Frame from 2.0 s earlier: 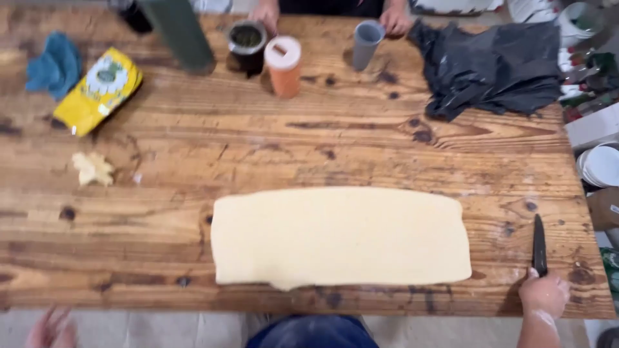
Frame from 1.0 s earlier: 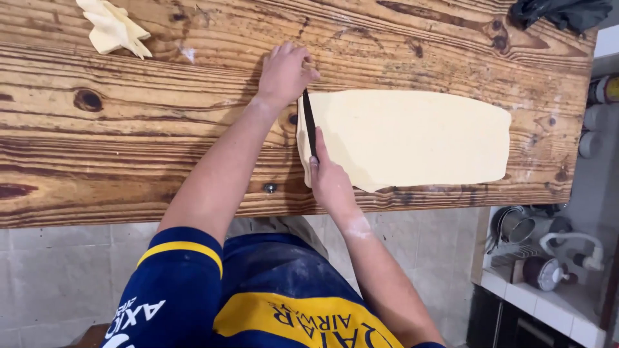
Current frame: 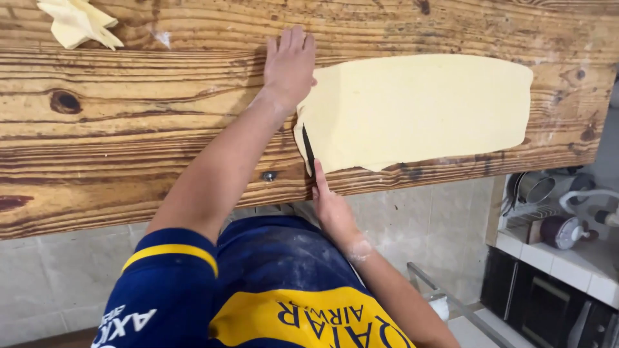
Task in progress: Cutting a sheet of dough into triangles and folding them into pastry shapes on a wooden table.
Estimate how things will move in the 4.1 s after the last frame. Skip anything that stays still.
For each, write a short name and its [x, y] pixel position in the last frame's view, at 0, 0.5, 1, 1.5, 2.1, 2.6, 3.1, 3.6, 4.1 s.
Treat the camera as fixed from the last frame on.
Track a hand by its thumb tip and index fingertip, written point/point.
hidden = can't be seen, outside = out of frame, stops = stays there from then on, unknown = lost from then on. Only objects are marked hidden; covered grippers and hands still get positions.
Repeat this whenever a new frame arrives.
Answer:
black kitchen knife: [310, 159] [295, 169] [360, 179] [410, 207] [537, 151] [552, 142] [529, 142] [534, 135] [560, 128]
thin dough strip: [300, 143] [291, 146] [288, 174] [272, 159] [259, 151] [270, 149] [266, 156] [257, 163] [257, 163]
left hand: [316, 85]/[307, 43] [274, 129]/[275, 120] [277, 176]/[285, 173] [265, 173]/[268, 151] [298, 171]/[296, 159] [311, 177]/[307, 176] [274, 176]/[272, 165] [303, 245]/[292, 246] [310, 239]/[300, 234]
right hand: [313, 190]/[319, 160] [302, 196]/[299, 160] [352, 207]/[366, 178] [400, 228]/[415, 207] [511, 159]/[530, 157] [525, 144]/[542, 146] [529, 135]/[545, 139] [529, 132]/[549, 139] [528, 135]/[545, 134]

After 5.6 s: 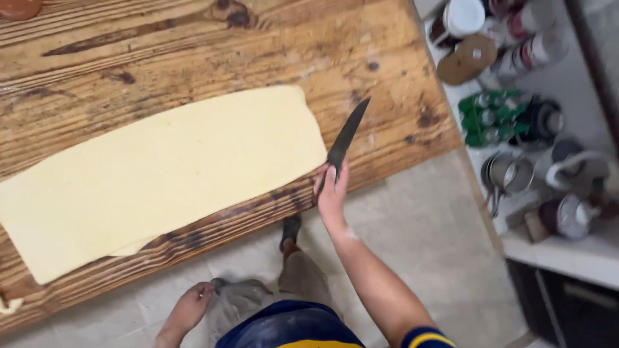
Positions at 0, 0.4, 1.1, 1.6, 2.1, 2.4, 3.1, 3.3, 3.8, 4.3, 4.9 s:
black kitchen knife: [342, 143] [311, 116] [306, 114] [313, 132] [358, 142] [376, 155] [336, 119] [329, 106] [316, 119] [336, 121] [338, 80]
thin dough strip: [10, 306] [10, 306] [10, 306] [10, 306] [10, 306] [10, 306] [10, 306] [10, 306] outside outside outside
thin dough strip: hidden hidden hidden [308, 110] [335, 143] [339, 147] [99, 269] [28, 292] outside outside outside
left hand: [210, 283]/[215, 284] [280, 150]/[279, 139] [296, 112]/[286, 89] [297, 112]/[289, 88] [324, 138]/[327, 117] [337, 142]/[339, 134] [85, 278]/[65, 285] outside outside outside [12, 295]/[13, 285]
right hand: [336, 165]/[338, 153] [318, 141]/[316, 114] [322, 155]/[313, 125] [326, 171]/[321, 140] [356, 177]/[363, 149] [371, 181]/[383, 153] [339, 149]/[344, 117] [333, 140]/[338, 107] [306, 142]/[319, 113] [329, 147]/[344, 128] [341, 111]/[348, 91]

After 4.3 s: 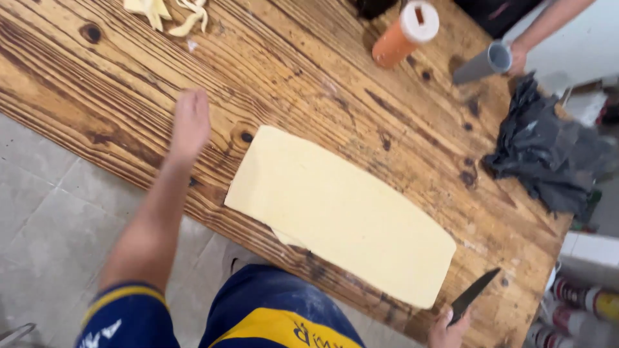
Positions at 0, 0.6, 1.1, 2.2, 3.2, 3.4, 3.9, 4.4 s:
black kitchen knife: [470, 296] [486, 268] [487, 237] [486, 244] stops
long sheet of pale dough: [340, 215] [340, 215] [340, 215] [340, 215] [353, 192] [356, 190] stops
left hand: [200, 90]/[202, 89] [217, 201]/[218, 191] [236, 224]/[225, 212] [269, 249]/[268, 226] [306, 175]/[291, 155] [313, 152]/[294, 134] [305, 149]/[294, 129] [395, 263]/[414, 242]
right hand: [454, 309]/[471, 307] [472, 289]/[486, 281] [481, 262]/[494, 247] [346, 302]/[338, 281] [362, 214]/[375, 209] [372, 187]/[383, 184] [377, 187]/[385, 182] [422, 238]/[434, 233]

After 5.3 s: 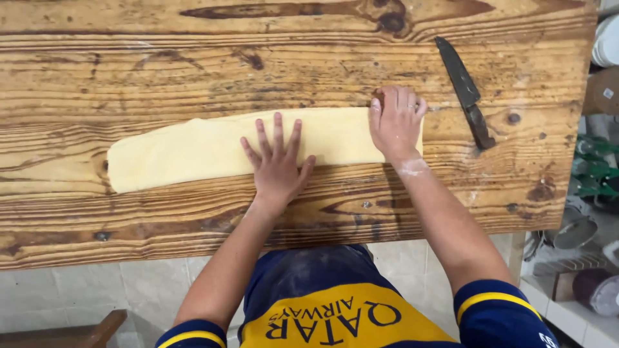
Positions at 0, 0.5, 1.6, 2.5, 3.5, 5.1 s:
black kitchen knife: [465, 93] [465, 93] [465, 93] [465, 93] [465, 93] [249, 152]
long sheet of pale dough: [266, 144] [266, 145] [266, 145] [270, 148] [264, 181] [252, 201]
left hand: [313, 158]/[298, 122] [253, 172]/[241, 137] [156, 176]/[133, 144] [162, 163]/[145, 134] [163, 239]/[175, 225] [195, 216]/[162, 220]
right hand: [374, 101]/[379, 93] [320, 156]/[318, 126] [198, 201]/[191, 167] [373, 137]/[386, 108] [382, 218]/[374, 216] [286, 171]/[260, 147]

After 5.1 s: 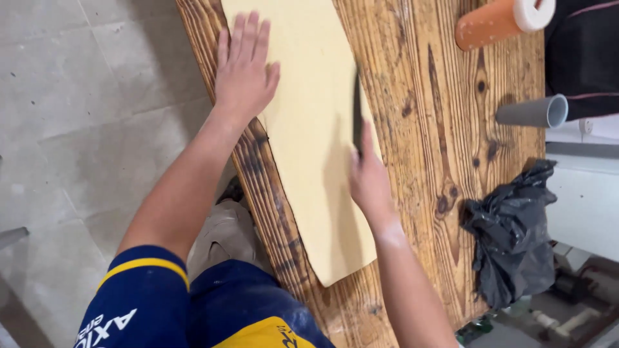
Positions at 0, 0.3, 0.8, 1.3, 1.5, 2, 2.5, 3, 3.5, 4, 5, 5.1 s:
black kitchen knife: [357, 114] [296, 21] [284, 16] [308, 83] [311, 96] [333, 175] [347, 237] [358, 279] [377, 309] [372, 314] stops
long sheet of pale dough: [305, 130] [305, 130] [305, 130] [305, 130] [305, 130] [305, 130] [305, 130] [305, 130] [305, 130] [305, 130] [319, 130] [343, 124]
left hand: [275, 64]/[263, 24] [279, 41]/outside [282, 30]/outside unknown
right hand: [355, 154]/[369, 125] [304, 68]/[308, 28] [292, 60]/[294, 20] [320, 125]/[315, 88] [324, 141]/[321, 105] [350, 214]/[345, 182] [376, 298]/[362, 262] [376, 331]/[376, 301] [350, 320]/[374, 312] [246, 215]/[270, 195] [322, 180]/[339, 188] [347, 170]/[361, 178]

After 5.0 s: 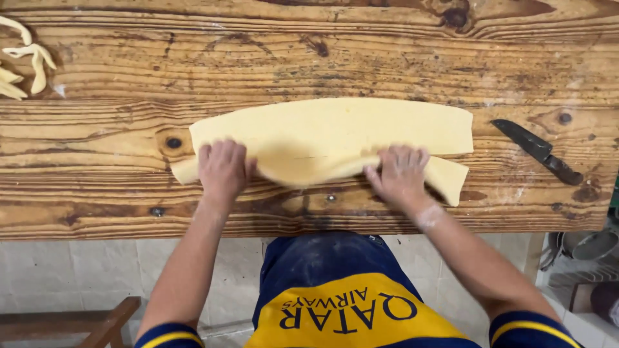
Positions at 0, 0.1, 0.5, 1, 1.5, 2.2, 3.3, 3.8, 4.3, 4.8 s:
long sheet of pale dough: [317, 166] [319, 141] [325, 134] [308, 135] [311, 131] [327, 127] [312, 128] [326, 123] stops
left hand: [258, 158]/[241, 154] [257, 127]/[239, 127] [275, 116]/[262, 97] [356, 127]/[347, 95] [303, 114]/[296, 90] [204, 144]/[183, 140] [206, 138]/[189, 122] [210, 127]/[181, 107] [207, 136]/[187, 117] [188, 148]/[185, 134]
right hand: [364, 166]/[379, 152] [365, 139]/[380, 124] [366, 117]/[375, 96] [458, 149]/[476, 142] [466, 128]/[481, 117] [286, 118]/[293, 101] [325, 112]/[343, 109] [369, 100]/[375, 91] [454, 127]/[467, 104] [532, 162]/[550, 151]

